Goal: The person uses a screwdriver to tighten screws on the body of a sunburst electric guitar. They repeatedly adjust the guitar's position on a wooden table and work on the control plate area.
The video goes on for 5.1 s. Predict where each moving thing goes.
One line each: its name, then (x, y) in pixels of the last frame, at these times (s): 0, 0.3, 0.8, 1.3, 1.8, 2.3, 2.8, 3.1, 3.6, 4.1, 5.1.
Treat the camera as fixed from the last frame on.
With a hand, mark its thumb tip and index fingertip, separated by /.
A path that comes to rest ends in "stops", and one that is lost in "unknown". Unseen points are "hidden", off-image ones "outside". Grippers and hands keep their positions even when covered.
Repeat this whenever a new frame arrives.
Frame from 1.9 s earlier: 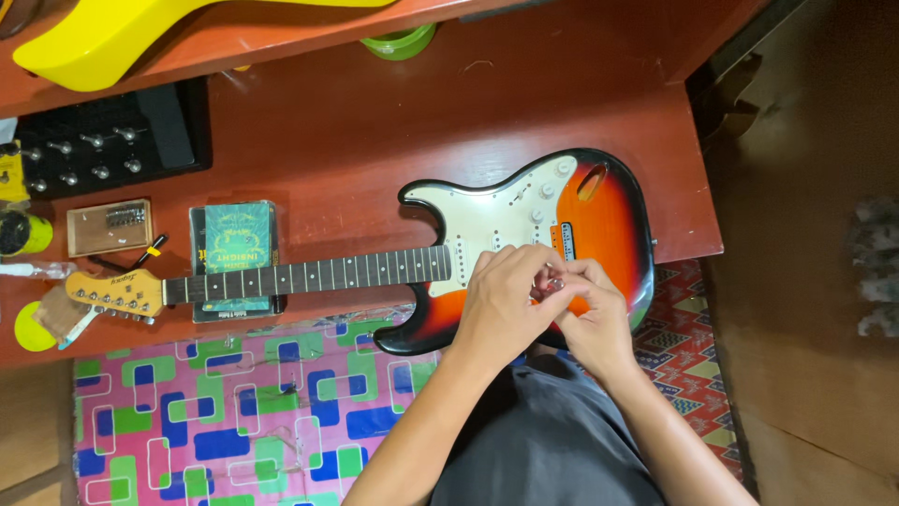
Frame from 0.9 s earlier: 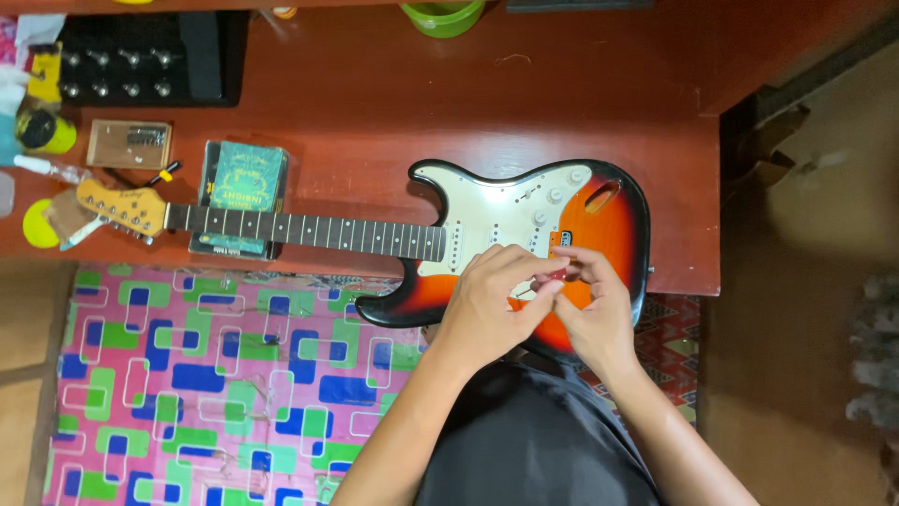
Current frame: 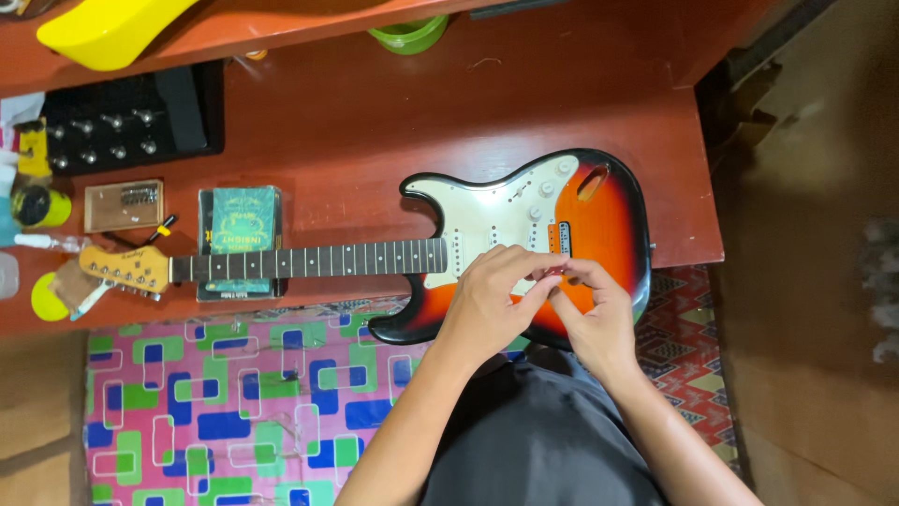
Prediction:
left hand: (553, 280)/(565, 265) (562, 288)/(573, 271) (554, 286)/(559, 279) (549, 284)/(553, 275) (567, 290)/(560, 279) (558, 282)/(563, 275) (558, 285)/(561, 272) (566, 283)/(564, 262) (501, 271)/(499, 269) (525, 301)/(523, 298) (527, 302)/(526, 300)
right hand: (552, 287)/(555, 266) (555, 295)/(563, 254) (549, 296)/(553, 269) (549, 293)/(546, 270) (533, 301)/(532, 284) (538, 294)/(535, 281) (555, 294)/(549, 254) (543, 291)/(537, 281) (543, 281)/(538, 253) (532, 281)/(525, 273) (535, 273)/(536, 268)

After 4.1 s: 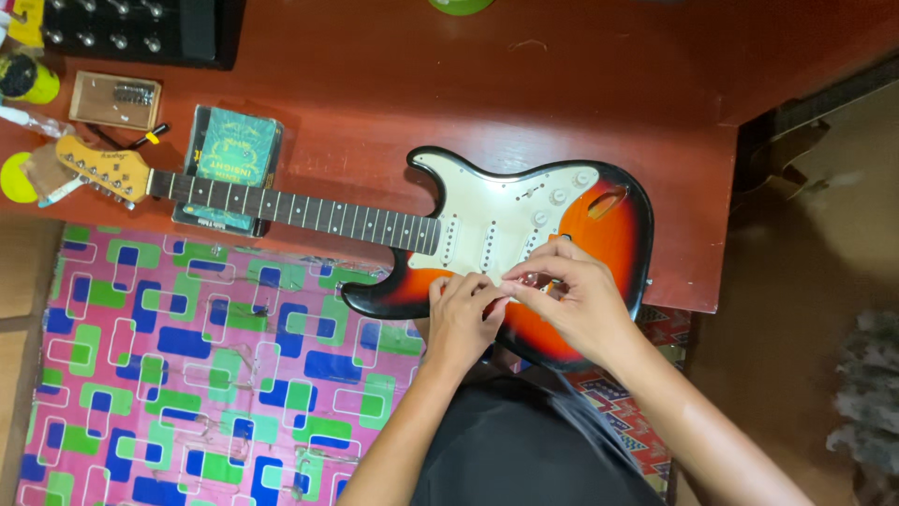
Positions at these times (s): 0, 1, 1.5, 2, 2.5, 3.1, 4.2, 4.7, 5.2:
red-handled screwdriver: (531, 280) (540, 280) (547, 276) (559, 280) (421, 233) (315, 186) (493, 198) (489, 169) (481, 169)
small metal screw: hidden (505, 300) (501, 298) (504, 291) (271, 183) (234, 146) hidden hidden hidden
left hand: (505, 301)/(504, 298) (507, 303)/(506, 300) (501, 302)/(503, 299) (505, 297)/(507, 295) (264, 179)/(268, 177) (227, 143)/(232, 149) (352, 163)/(351, 145) (453, 176)/(455, 169) (455, 177)/(459, 170)
right hand: (516, 286)/(511, 276) (522, 279)/(524, 274) (551, 277)/(548, 255) (568, 279)/(559, 261) (426, 232)/(425, 221) (317, 183)/(329, 172) (492, 185)/(492, 190) (483, 163)/(483, 165) (470, 163)/(472, 164)

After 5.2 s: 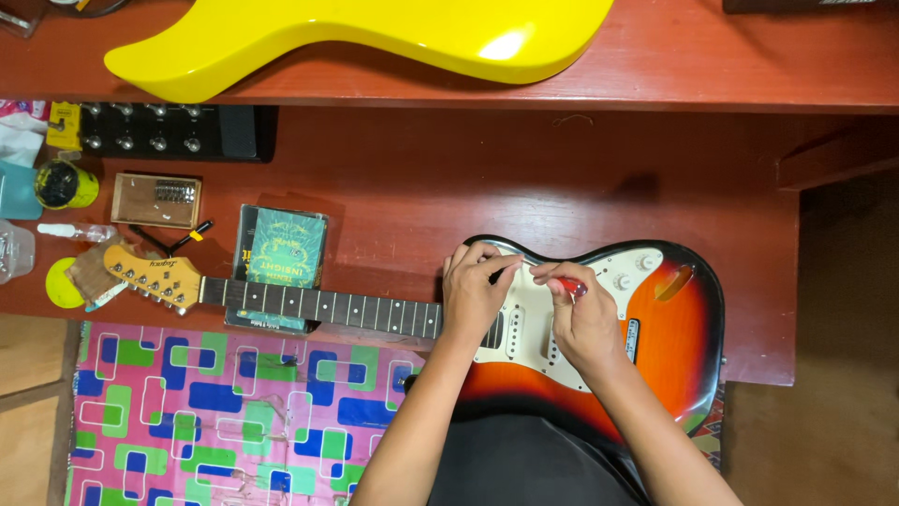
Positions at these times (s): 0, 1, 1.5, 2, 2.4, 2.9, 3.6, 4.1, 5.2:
red-handled screwdriver: (562, 282) (539, 252) (553, 244) (536, 244) (546, 238) (546, 239) (543, 247) (535, 236) (545, 249)
left hand: (516, 267)/(521, 261) (564, 262)/(556, 235) (568, 257)/(575, 234) (547, 254)/(545, 239) (556, 247)/(547, 229) (560, 243)/(565, 209) (552, 243)/(546, 234) (547, 248)/(552, 230) (556, 264)/(548, 241)
right hand: (550, 278)/(550, 274) (545, 252)/(548, 243) (558, 251)/(557, 237) (535, 262)/(537, 238) (540, 260)/(543, 235) (535, 247)/(539, 230) (522, 247)/(535, 233) (537, 243)/(538, 234) (536, 255)/(536, 239)

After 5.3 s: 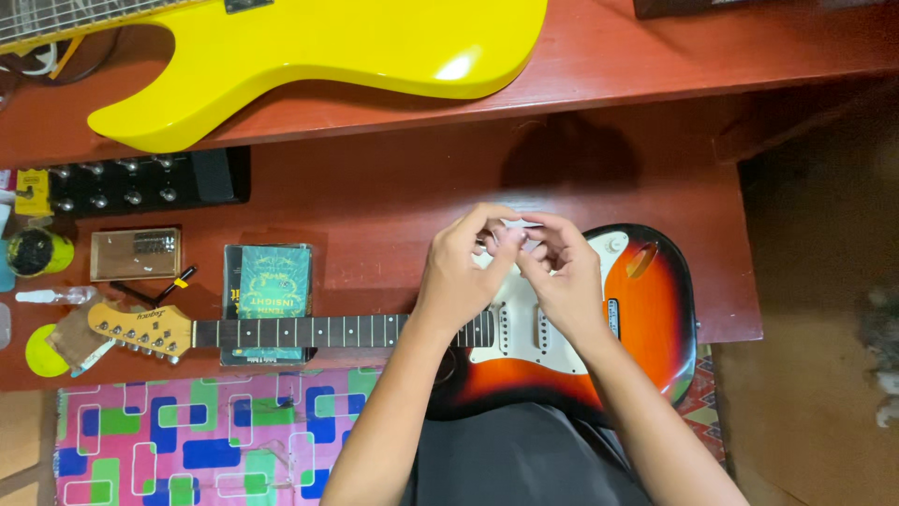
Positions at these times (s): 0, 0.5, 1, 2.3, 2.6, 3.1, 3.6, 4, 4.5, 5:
red-handled screwdriver: (525, 239) (527, 233) (522, 229) (500, 345) (429, 369) (418, 383) (430, 434) (496, 414) stops
small metal screw: hidden (501, 259) (504, 261) (240, 287) (236, 289) (273, 283) hidden hidden hidden hidden
left hand: (519, 235)/(519, 219) (496, 267)/(499, 263) (504, 265)/(500, 262) (243, 291)/(244, 288) (236, 291)/(238, 295) (270, 284)/(275, 285) (245, 292)/(256, 285) (445, 377)/(452, 364) (463, 371)/(464, 366) (464, 368)/(469, 366)
right hand: (522, 253)/(522, 218) (511, 235)/(517, 202) (522, 236)/(521, 192) (514, 337)/(513, 324) (440, 365)/(444, 349) (427, 381)/(431, 360) (426, 431)/(432, 417) (494, 406)/(492, 400) (495, 405)/(493, 402) (487, 409)/(486, 402)

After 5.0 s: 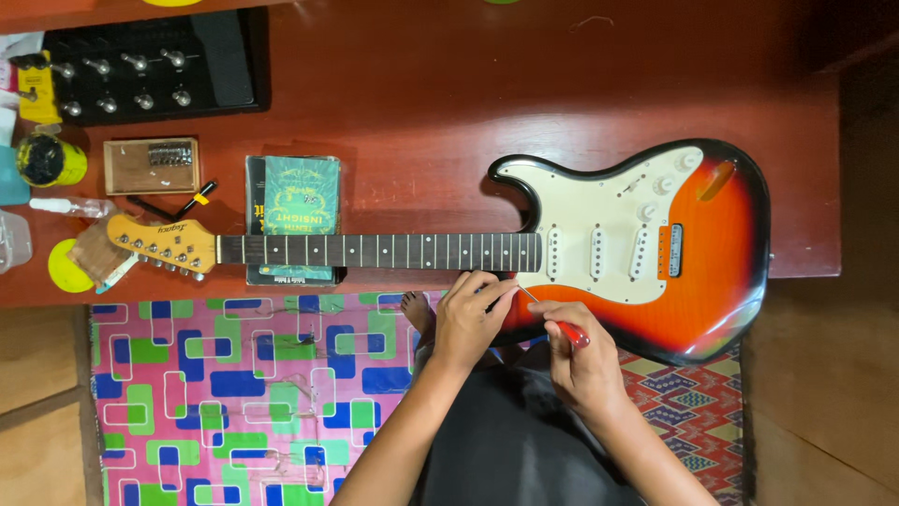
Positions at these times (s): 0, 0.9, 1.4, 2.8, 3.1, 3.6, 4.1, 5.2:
red-handled screwdriver: (562, 326) (540, 321) (532, 294) (554, 256) (547, 258) (553, 267) (547, 269) (562, 266)
left hand: (511, 288)/(517, 285) (552, 327)/(544, 316) (543, 301)/(539, 289) (566, 277)/(569, 248) (558, 274)/(546, 249) (565, 283)/(562, 251) (558, 284)/(571, 262) (519, 286)/(516, 284)
right hand: (545, 323)/(543, 317) (527, 311)/(521, 304) (537, 303)/(534, 280) (547, 275)/(557, 243) (537, 280)/(535, 261) (550, 282)/(547, 259) (556, 281)/(554, 240) (566, 265)/(558, 251)

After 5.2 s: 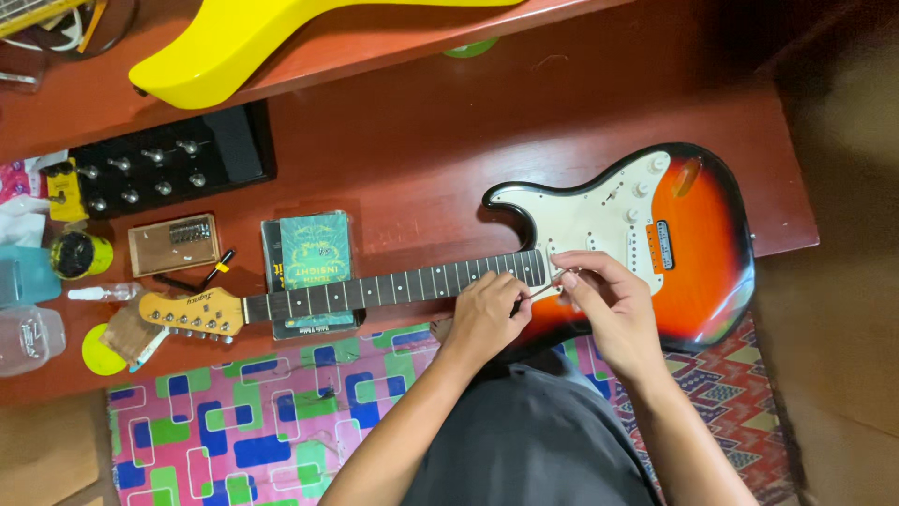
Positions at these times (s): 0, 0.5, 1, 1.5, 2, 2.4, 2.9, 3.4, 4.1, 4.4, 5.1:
red-handled screwdriver: (565, 277) (542, 251) (476, 242) (444, 236) (641, 230) (761, 136) (766, 129) (767, 130) (768, 122) (760, 114) (737, 109)
small metal screw: (527, 298) (421, 273) (314, 254) hidden hidden hidden hidden hidden hidden hidden hidden
left hand: (528, 303)/(525, 301) (425, 281)/(423, 276) (315, 258)/(318, 254) (309, 266)/(307, 256) (309, 251)/(305, 251) (597, 215)/(582, 187) (677, 183)/(675, 146) (678, 178)/(683, 144) (676, 178)/(681, 147) (686, 167)/(690, 132) (771, 106)/(748, 103)
right hand: (568, 276)/(558, 264) (554, 241)/(536, 233) (482, 229)/(472, 222) (448, 223)/(440, 217) (664, 219)/(667, 216) (776, 125)/(770, 127) (778, 119)/(770, 123) (773, 122)/(764, 126) (778, 113)/(766, 118) (762, 106)/(758, 99) (719, 137)/(715, 108)

